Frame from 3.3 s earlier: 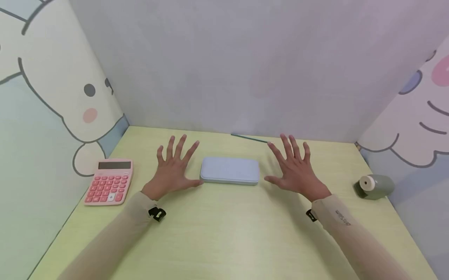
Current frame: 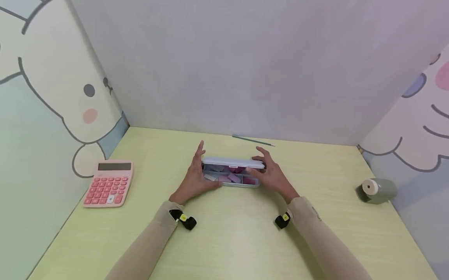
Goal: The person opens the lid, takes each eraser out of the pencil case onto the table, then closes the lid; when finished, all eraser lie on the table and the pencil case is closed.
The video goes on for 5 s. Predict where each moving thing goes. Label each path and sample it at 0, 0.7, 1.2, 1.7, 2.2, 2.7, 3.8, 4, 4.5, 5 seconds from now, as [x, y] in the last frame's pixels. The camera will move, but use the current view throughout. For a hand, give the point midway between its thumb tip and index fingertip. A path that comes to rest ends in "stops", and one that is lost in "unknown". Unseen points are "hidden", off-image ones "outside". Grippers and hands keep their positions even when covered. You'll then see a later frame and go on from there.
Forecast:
light blue pencil case: [232, 172] [233, 168] [233, 166] [232, 164] stops
dark pink eraser: [240, 170] [240, 170] [240, 170] [240, 170] [240, 170] [237, 169] [248, 164] [259, 164] [266, 168] [266, 168]
right hand: [253, 159] [258, 148] [263, 151] [247, 163] [239, 168] [240, 170] [252, 165] [263, 165] [270, 168] [269, 167]

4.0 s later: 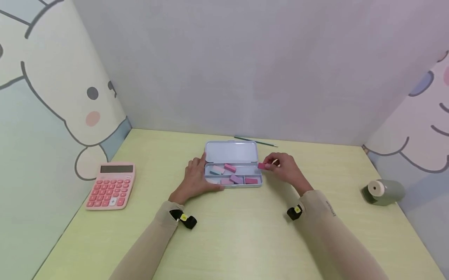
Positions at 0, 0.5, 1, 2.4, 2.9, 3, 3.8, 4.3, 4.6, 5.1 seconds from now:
dark pink eraser: [262, 166] [269, 169] stops
bright pink eraser: [230, 168] [230, 168] [230, 168] [230, 168] [229, 170] [229, 169] [252, 164] [269, 162] [279, 163] [287, 168]
right hand: [266, 167] [273, 169] [272, 169] [233, 169] [231, 172] [231, 172] [251, 165] [271, 163] [279, 165] [289, 170]

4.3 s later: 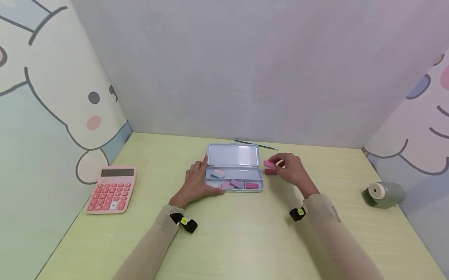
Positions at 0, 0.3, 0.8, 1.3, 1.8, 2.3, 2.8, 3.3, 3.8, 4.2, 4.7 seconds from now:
bright pink eraser: [269, 165] [280, 166] [287, 170] stops
purple eraser: [236, 184] [236, 184] [236, 184] [236, 184] [236, 184] [236, 184] [236, 184] [233, 183] [233, 182] [234, 181] [241, 176]
right hand: [271, 166] [279, 167] [290, 172] [291, 174] [287, 170] [267, 172] [244, 178] [232, 183] [231, 184] [232, 181] [239, 177]

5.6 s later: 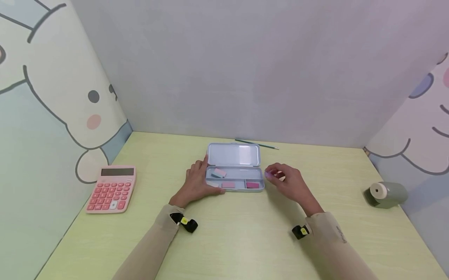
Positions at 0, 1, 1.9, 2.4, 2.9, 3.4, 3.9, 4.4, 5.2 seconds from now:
light blue eraser: [216, 175] [216, 175] [216, 175] [216, 175] [216, 175] [216, 175] [216, 175] [215, 175] [228, 170]
right hand: [268, 176] [269, 178] [269, 181] [264, 176] [242, 172] [222, 172] [215, 176] [214, 175] [228, 172]

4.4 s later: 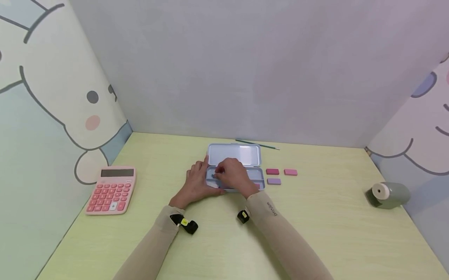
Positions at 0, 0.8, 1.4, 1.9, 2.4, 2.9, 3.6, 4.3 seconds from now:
light blue eraser: [215, 176] [229, 171] [260, 170] [280, 172] [291, 178] [291, 182] [291, 182] hidden
right hand: [215, 176] [228, 173] [262, 172] [283, 176] [292, 180] [293, 185] [291, 181] [260, 172]

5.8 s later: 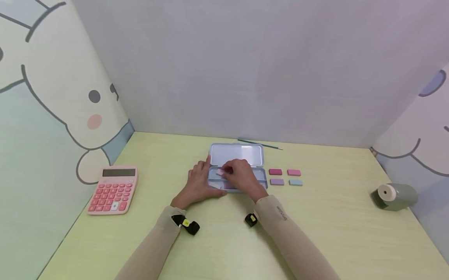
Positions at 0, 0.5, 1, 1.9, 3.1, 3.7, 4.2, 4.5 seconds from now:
pale pink eraser: [220, 172] [220, 172] [226, 168] [248, 172] [277, 190] [277, 192] hidden hidden
right hand: [221, 174] [221, 174] [226, 170] [250, 175] [279, 193] [279, 194] [272, 186] [267, 187]

